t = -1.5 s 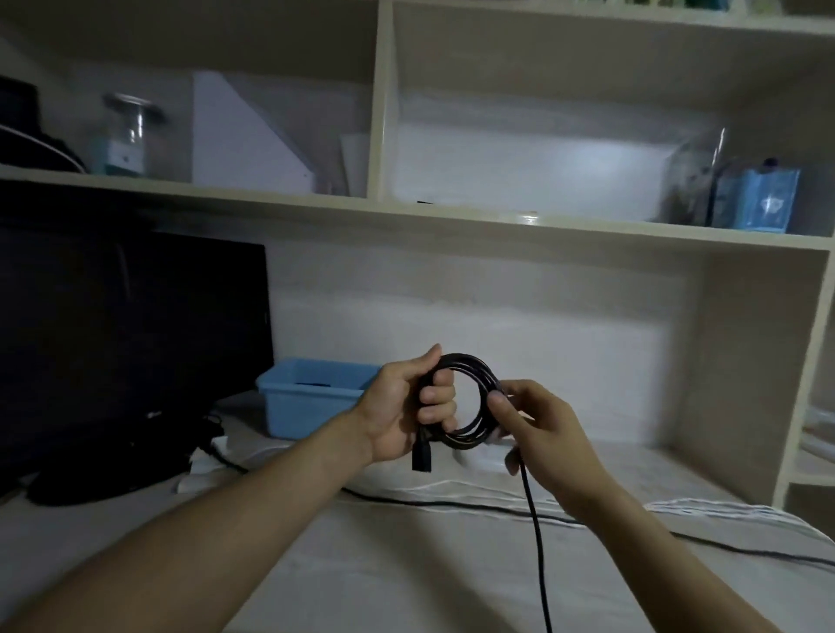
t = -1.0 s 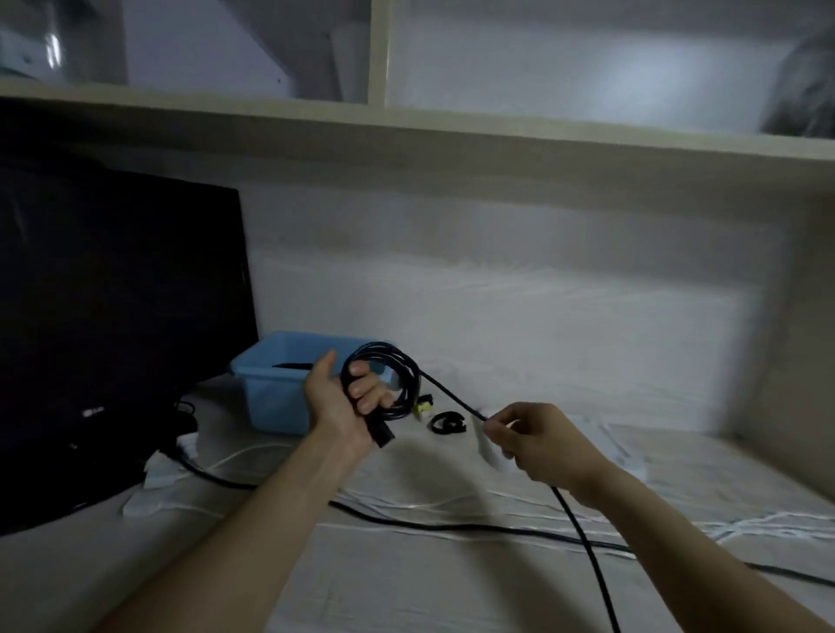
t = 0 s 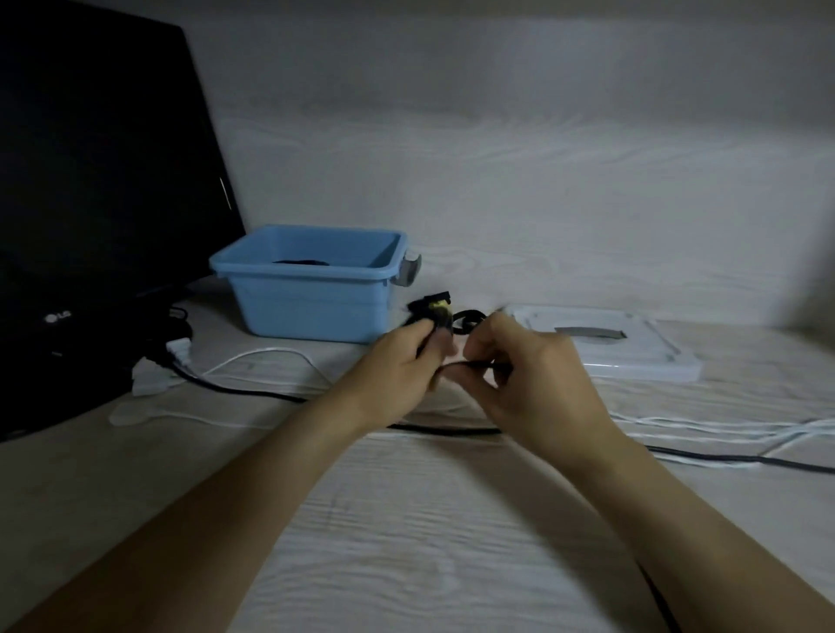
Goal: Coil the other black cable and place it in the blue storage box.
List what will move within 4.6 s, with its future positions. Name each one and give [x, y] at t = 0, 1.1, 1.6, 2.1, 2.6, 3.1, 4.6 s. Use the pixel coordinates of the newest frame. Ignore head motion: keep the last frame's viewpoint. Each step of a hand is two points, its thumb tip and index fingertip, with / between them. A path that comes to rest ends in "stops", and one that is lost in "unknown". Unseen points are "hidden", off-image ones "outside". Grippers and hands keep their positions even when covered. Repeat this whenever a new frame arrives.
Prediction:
long black USB cable: [437, 342] [398, 332] [384, 308] [430, 351] [434, 405] [435, 392] [442, 374]
left hand: [452, 327]/[444, 361] [385, 279]/[387, 295] [425, 322]/[420, 313] [468, 336]/[445, 380] [467, 336]/[439, 395] [452, 314]/[429, 372] [458, 337]/[441, 379]
right hand: [444, 369]/[470, 351] [472, 383]/[452, 366] [442, 401]/[462, 431] [434, 394]/[429, 382] [443, 370]/[466, 375] [482, 332]/[473, 346] [426, 386]/[442, 380]

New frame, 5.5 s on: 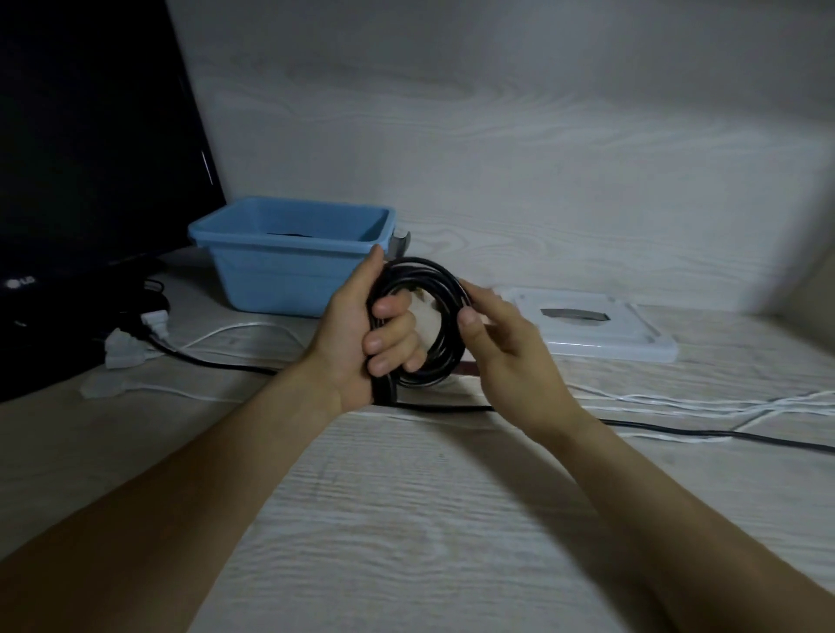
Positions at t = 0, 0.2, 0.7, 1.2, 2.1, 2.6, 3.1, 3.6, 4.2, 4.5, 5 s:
long black USB cable: [417, 322] [419, 323] [422, 343] [376, 322] [345, 290] [342, 286] [342, 281] [347, 282] [398, 291] [411, 297] [419, 294]
black velcro strap: [457, 299] [457, 299] [457, 299] [457, 299] [436, 280] [371, 292] [393, 298] [425, 304] [339, 317] [400, 330] [410, 334]
black velcro strap loop: [452, 301] [452, 301] [452, 301] [452, 301] [457, 298] [416, 327] [416, 327] [416, 327] hidden hidden hidden
left hand: [388, 245]/[385, 313] [390, 254]/[381, 316] [397, 287]/[406, 312] [358, 276]/[360, 304] [323, 274]/[340, 315] [326, 270]/[344, 321] [326, 269]/[344, 322] [330, 269]/[343, 323] [377, 248]/[418, 305] [407, 267]/[411, 323] [410, 272]/[417, 329]
right hand: [459, 306]/[443, 279] [465, 309]/[444, 283] [465, 315]/[446, 291] [475, 334]/[472, 323] [461, 287]/[465, 295] [463, 312]/[444, 279] [424, 309]/[413, 306] [447, 316]/[445, 313] [423, 329]/[405, 328] [459, 308]/[425, 315] [450, 312]/[444, 337]

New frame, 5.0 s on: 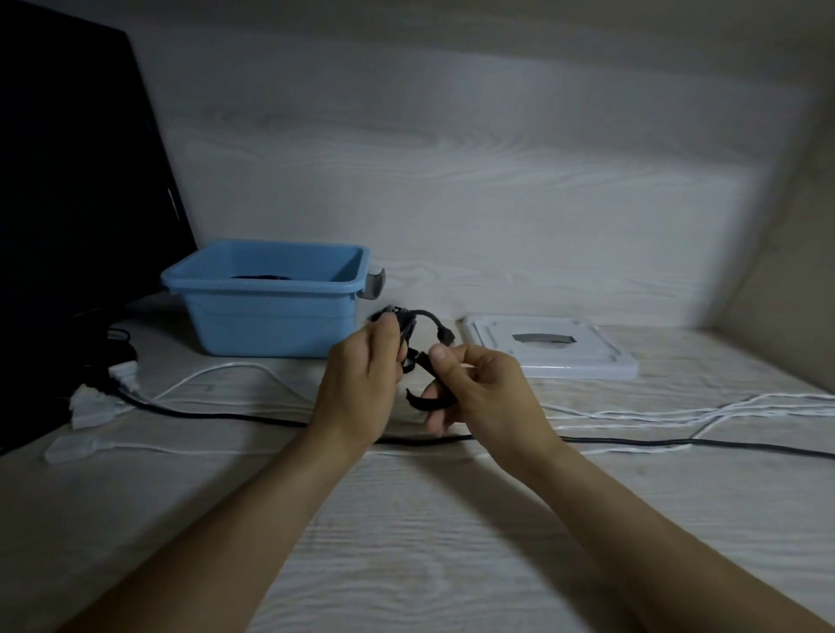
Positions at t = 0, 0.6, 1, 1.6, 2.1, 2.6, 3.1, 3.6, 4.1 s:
long black USB cable: [404, 333] [418, 333] [422, 345] [426, 356] [416, 382] [409, 363] [425, 384] [451, 395] [466, 386]
black velcro strap: [427, 385] [446, 359] [451, 392] [463, 399] [474, 406] [455, 376] [465, 387] [520, 377] [535, 376]
left hand: [395, 312]/[405, 366] [426, 321]/[425, 364] [423, 319]/[428, 371] [422, 331]/[422, 389] [432, 338]/[429, 383] [414, 331]/[391, 389] [428, 352]/[417, 391] [459, 341]/[437, 392] [473, 370]/[483, 340]
right hand: [434, 348]/[430, 371] [445, 349]/[427, 346] [437, 367]/[432, 372] [429, 374]/[415, 371] [431, 387]/[419, 387] [440, 360]/[423, 358] [431, 354]/[424, 342] [452, 321]/[459, 336] [478, 306]/[483, 324]

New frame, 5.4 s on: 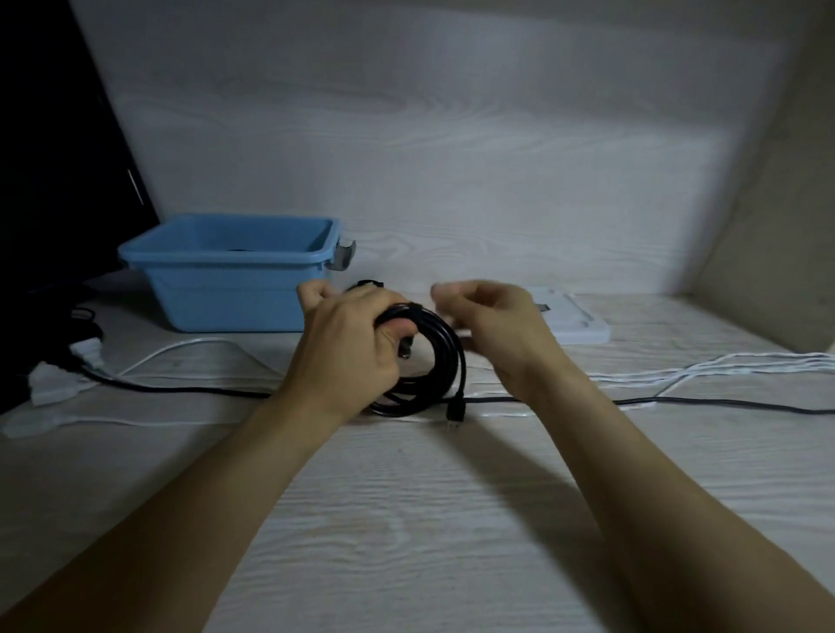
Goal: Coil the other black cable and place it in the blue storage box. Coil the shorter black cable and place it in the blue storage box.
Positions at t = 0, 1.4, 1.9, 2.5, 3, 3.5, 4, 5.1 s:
long black USB cable: [417, 359] [388, 381] [397, 389] [388, 348] [243, 170] [299, 236] hidden [244, 243]
shorter black cable: [483, 399] [483, 399] [483, 399] [483, 399] [483, 399] [483, 399] [483, 399] [383, 385]
left hand: [404, 318]/[409, 314] [390, 326]/[386, 344] [413, 325]/[415, 356] [355, 294]/[372, 336] [192, 143]/[219, 163] [304, 237]/[296, 236] [290, 265]/[274, 258] [367, 377]/[358, 381]
right hand: [434, 294]/[434, 303] [385, 335]/[399, 332] [398, 343]/[395, 336] [441, 297]/[425, 313] [417, 350]/[417, 356] [415, 361]/[412, 367] [415, 362]/[413, 368] [401, 387]/[397, 383]

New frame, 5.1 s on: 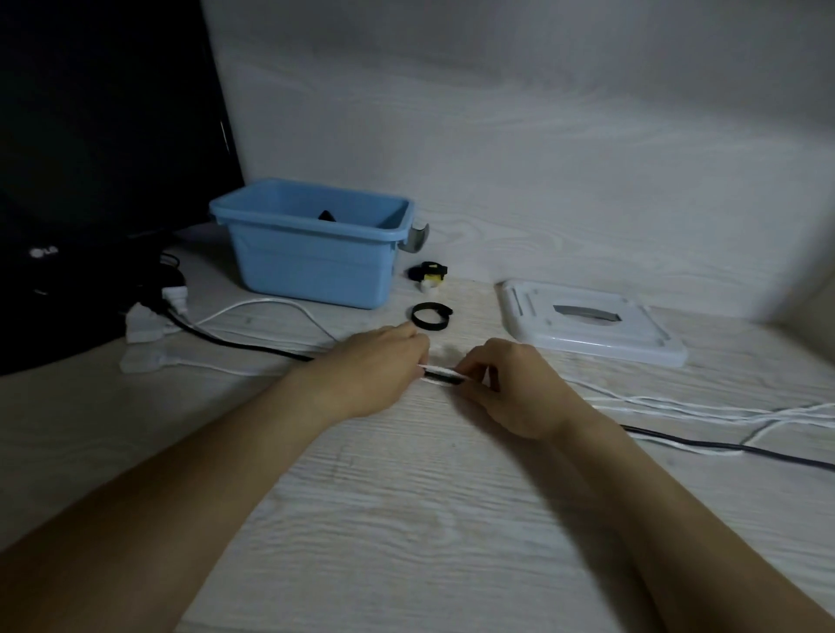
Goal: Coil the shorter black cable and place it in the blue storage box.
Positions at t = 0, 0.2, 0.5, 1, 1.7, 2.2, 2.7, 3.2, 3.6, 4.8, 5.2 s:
shorter black cable: [444, 377] [448, 346] [440, 331] [449, 291] [492, 211] [470, 223] [424, 260] [403, 315] [453, 359] [370, 249] [402, 259]
left hand: [428, 365]/[417, 367] [424, 340]/[399, 361] [393, 311]/[362, 338] [414, 277]/[394, 287] [383, 247]/[379, 291] [401, 270]/[414, 284] [319, 216]/[366, 212] [417, 307]/[441, 282] [462, 329]/[436, 381] [316, 238]/[322, 250] [373, 256]/[390, 248]
right hand: [460, 380]/[455, 376] [474, 354]/[472, 353] [488, 326]/[476, 340] [455, 339]/[461, 314] [530, 307]/[576, 255] [525, 294]/[542, 252] [472, 319]/[467, 299] [423, 361]/[400, 358] [450, 340]/[466, 321] [509, 305]/[524, 331] [477, 325]/[477, 340]

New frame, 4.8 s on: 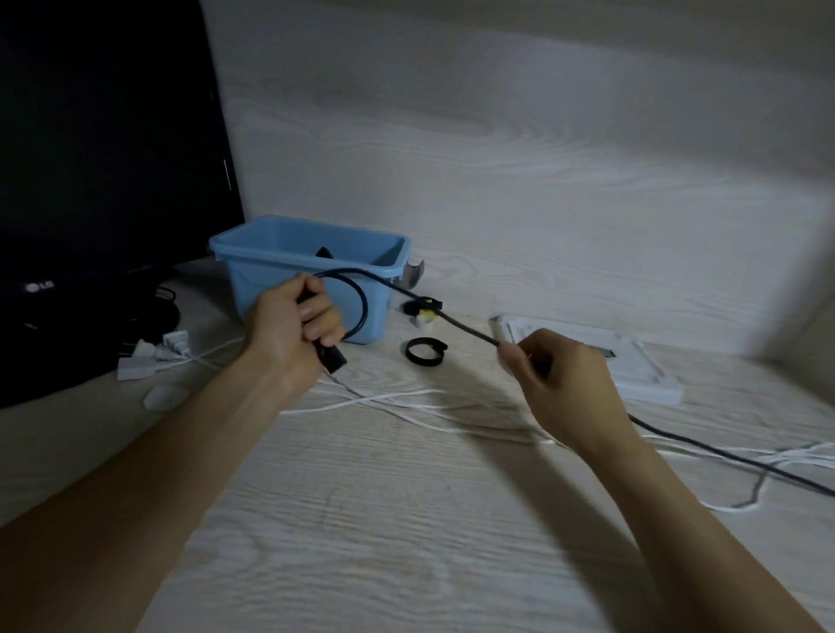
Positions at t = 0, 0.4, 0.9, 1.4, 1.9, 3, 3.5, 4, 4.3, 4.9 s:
shorter black cable: [365, 287] [396, 297] [384, 287] [347, 299] [391, 354] [434, 387] [413, 366] [344, 311] [380, 351] [431, 415]
left hand: [312, 275]/[318, 287] [368, 293]/[385, 285] [344, 260]/[338, 287] [257, 255]/[275, 281] [403, 308]/[407, 332] [444, 335]/[433, 378] [401, 316]/[387, 337] [296, 275]/[303, 287] [367, 282]/[382, 291] [459, 351]/[429, 406]
right hand: [503, 343]/[518, 368] [471, 362]/[471, 377] [449, 373]/[457, 400] [456, 369]/[460, 386] [429, 364]/[449, 394] [459, 353]/[441, 368] [467, 349]/[461, 364] [445, 388]/[443, 385] [421, 409]/[409, 411] [435, 393]/[477, 374]

